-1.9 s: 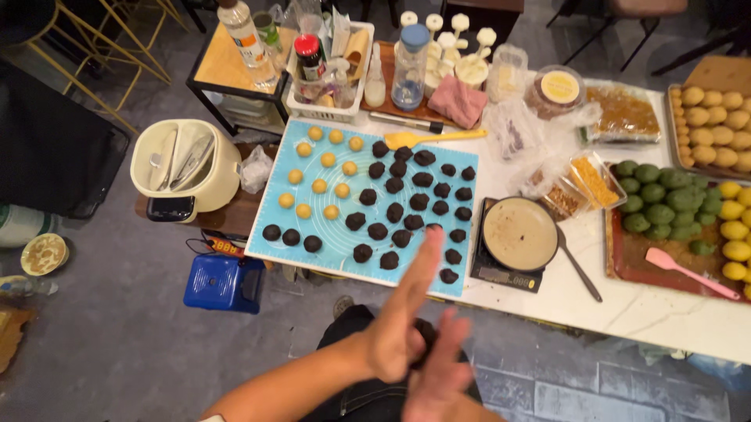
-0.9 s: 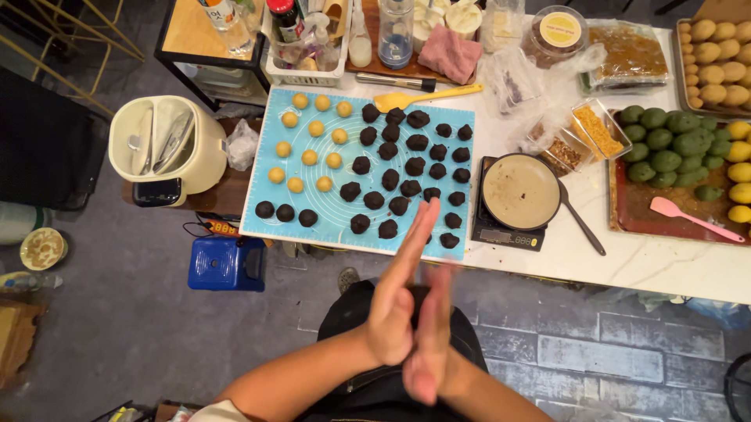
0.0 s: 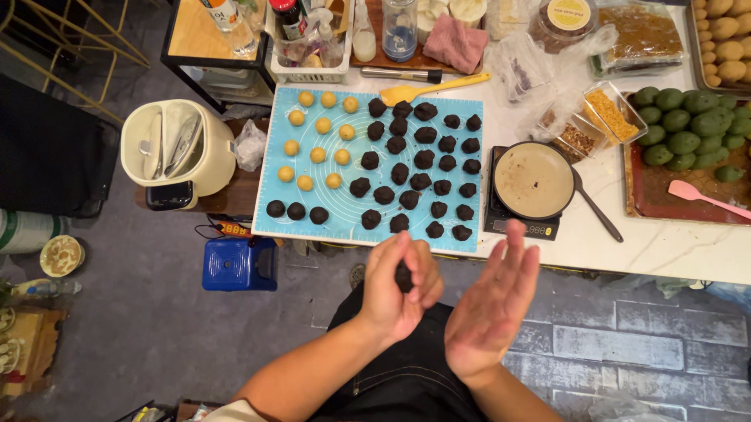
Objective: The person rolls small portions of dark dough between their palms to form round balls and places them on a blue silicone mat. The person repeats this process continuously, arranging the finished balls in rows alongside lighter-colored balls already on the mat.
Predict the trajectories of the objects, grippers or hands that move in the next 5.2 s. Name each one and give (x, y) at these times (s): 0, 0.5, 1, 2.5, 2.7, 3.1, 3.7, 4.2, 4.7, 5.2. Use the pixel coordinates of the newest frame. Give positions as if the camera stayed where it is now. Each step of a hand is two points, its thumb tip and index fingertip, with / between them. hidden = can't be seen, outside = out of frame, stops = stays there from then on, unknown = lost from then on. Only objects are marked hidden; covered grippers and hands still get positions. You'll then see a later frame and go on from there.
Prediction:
dark dough ball: (404, 278) (437, 325) (428, 338) (433, 282) (428, 275) (453, 281) (424, 247) (446, 278) (440, 295) (436, 291)
left hand: (396, 239)/(414, 270) (444, 356)/(464, 244) (411, 366)/(430, 265) (411, 246)/(454, 253) (405, 233)/(449, 236) (441, 257)/(459, 276) (379, 227)/(418, 201) (442, 311)/(438, 256) (437, 316)/(427, 279) (424, 306)/(426, 274)
right hand: (510, 329)/(536, 252) (453, 386)/(459, 273) (449, 387)/(475, 279) (550, 341)/(587, 255) (535, 327)/(574, 244) (554, 308)/(598, 237) (418, 275)/(442, 220) (438, 303)/(465, 245) (443, 313)/(459, 284) (439, 308)/(455, 279)

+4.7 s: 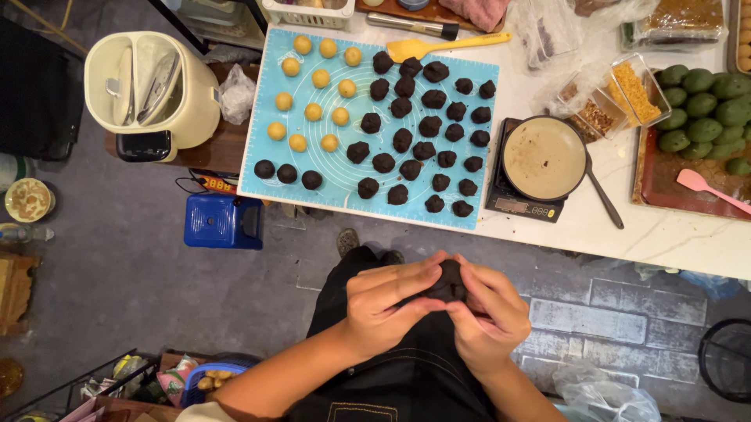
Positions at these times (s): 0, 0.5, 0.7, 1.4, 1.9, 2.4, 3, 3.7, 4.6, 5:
dark dough ball: (447, 282) (443, 277) (424, 276) (391, 253) (417, 290) (483, 345) (432, 285) (378, 239) (329, 215) (329, 212)
left hand: (443, 305)/(437, 269) (432, 298)/(436, 262) (403, 272)/(444, 249) (374, 205)/(389, 243) (422, 319)/(460, 227) outside/(519, 354) (443, 352)/(472, 242) (373, 257)/(391, 165) (304, 228)/(331, 138) (268, 223)/(323, 138)
right hand: (448, 299)/(467, 270) (442, 291)/(463, 263) (417, 293)/(434, 268) (455, 264)/(457, 226) (432, 335)/(467, 234) (466, 344)/(521, 257) (448, 351)/(533, 266) (417, 323)/(468, 236) (383, 278)/(457, 208) (407, 297)/(474, 216)

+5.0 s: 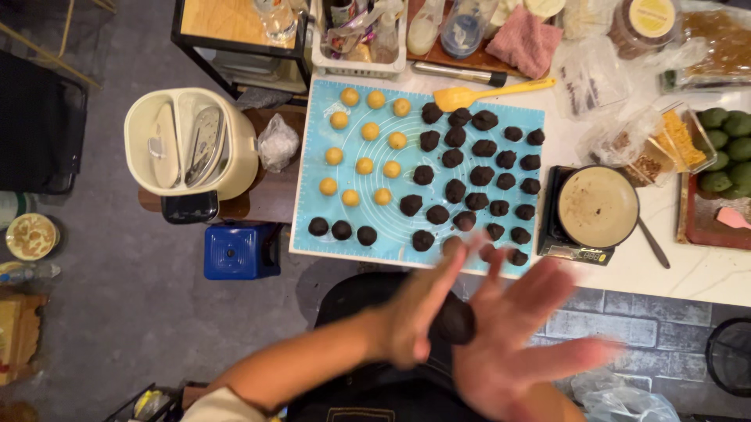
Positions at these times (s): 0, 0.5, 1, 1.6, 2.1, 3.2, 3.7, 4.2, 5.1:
dark dough ball: (454, 321) (464, 338) (411, 320) (450, 353) (401, 312) (428, 315) (426, 322) (424, 329) (418, 320)
left hand: (415, 353)/(454, 253) (417, 375)/(460, 274) (405, 330)/(435, 240) (409, 355)/(452, 253) (385, 332)/(406, 250) (437, 343)/(425, 249) (455, 366)/(465, 273) (438, 359)/(437, 265) (448, 421)/(486, 332)
right hand: (540, 404)/(599, 321) (467, 380)/(551, 323) (473, 368)/(547, 309) (467, 389)/(555, 328) (415, 388)/(455, 319) (449, 306)/(512, 254) (493, 369)/(528, 290) (551, 386)/(562, 311) (512, 412)/(538, 304)

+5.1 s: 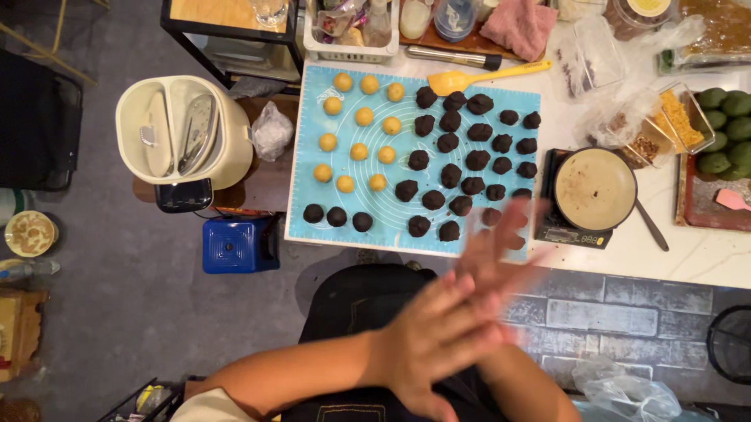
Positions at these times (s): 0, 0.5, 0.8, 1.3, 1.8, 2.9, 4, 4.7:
dark dough ball: (417, 301) (413, 295) (404, 300) (458, 327) (421, 302) (413, 286) (403, 292) hidden
left hand: (447, 401)/(486, 312) (422, 333)/(422, 231) (407, 326)/(413, 230) (440, 367)/(452, 274) (407, 343)/(408, 249) (409, 296)/(411, 210) (400, 274)/(401, 208) (427, 208)/(435, 200)
right hand: (512, 390)/(539, 283) (467, 369)/(480, 273) (452, 361)/(459, 275) (491, 405)/(535, 335) (467, 377)/(497, 278) (443, 324)/(470, 238) (434, 319)/(444, 225) (476, 280)/(523, 250)

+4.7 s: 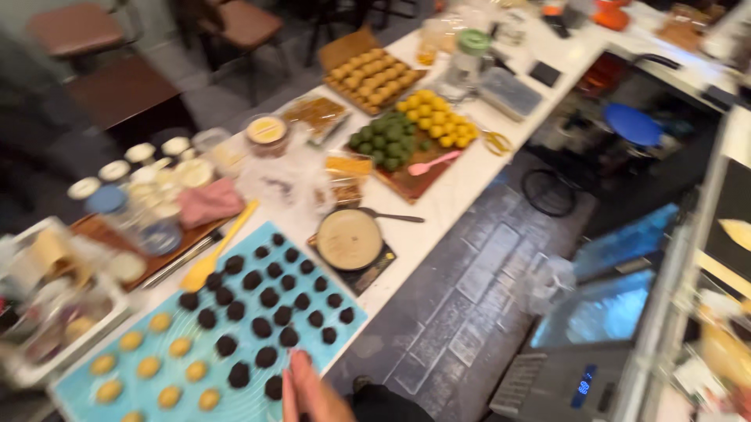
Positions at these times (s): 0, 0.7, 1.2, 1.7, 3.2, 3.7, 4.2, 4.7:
dark dough ball: hidden hidden (303, 391) (251, 413) outside outside outside outside
left hand: (282, 353)/(289, 338) (356, 388)/(350, 340) (274, 418)/(293, 358) outside/(229, 364) outside/(219, 414) outside/(248, 411) outside/(238, 368) outside/(211, 377)
right hand: (302, 379)/(312, 325) (319, 383)/(319, 320) (341, 377)/(339, 296) (251, 395)/(244, 321) outside/(278, 380) outside/(312, 332) (333, 384)/(306, 312) outside/(251, 358)

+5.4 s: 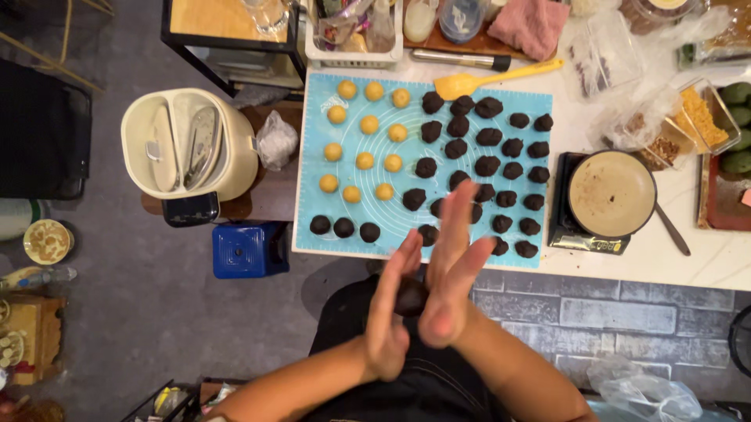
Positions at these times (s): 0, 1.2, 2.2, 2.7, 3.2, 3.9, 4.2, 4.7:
dark dough ball: (408, 297) (411, 292) (417, 288) (421, 287) (443, 293) (411, 225) (387, 225) (382, 207)
left hand: (382, 314)/(385, 237) (414, 307)/(428, 207) (426, 343)/(424, 254) (433, 331)/(445, 239) (424, 317)/(454, 238) (344, 211)/(337, 177) (340, 220)/(329, 188) (375, 225)/(369, 201)
right hand: (425, 332)/(452, 228) (473, 366)/(523, 292) (484, 334)/(522, 245) (511, 383)/(553, 288) (528, 315)/(537, 238) (402, 235)/(410, 212) (388, 238)/(385, 213) (429, 226)/(435, 204)

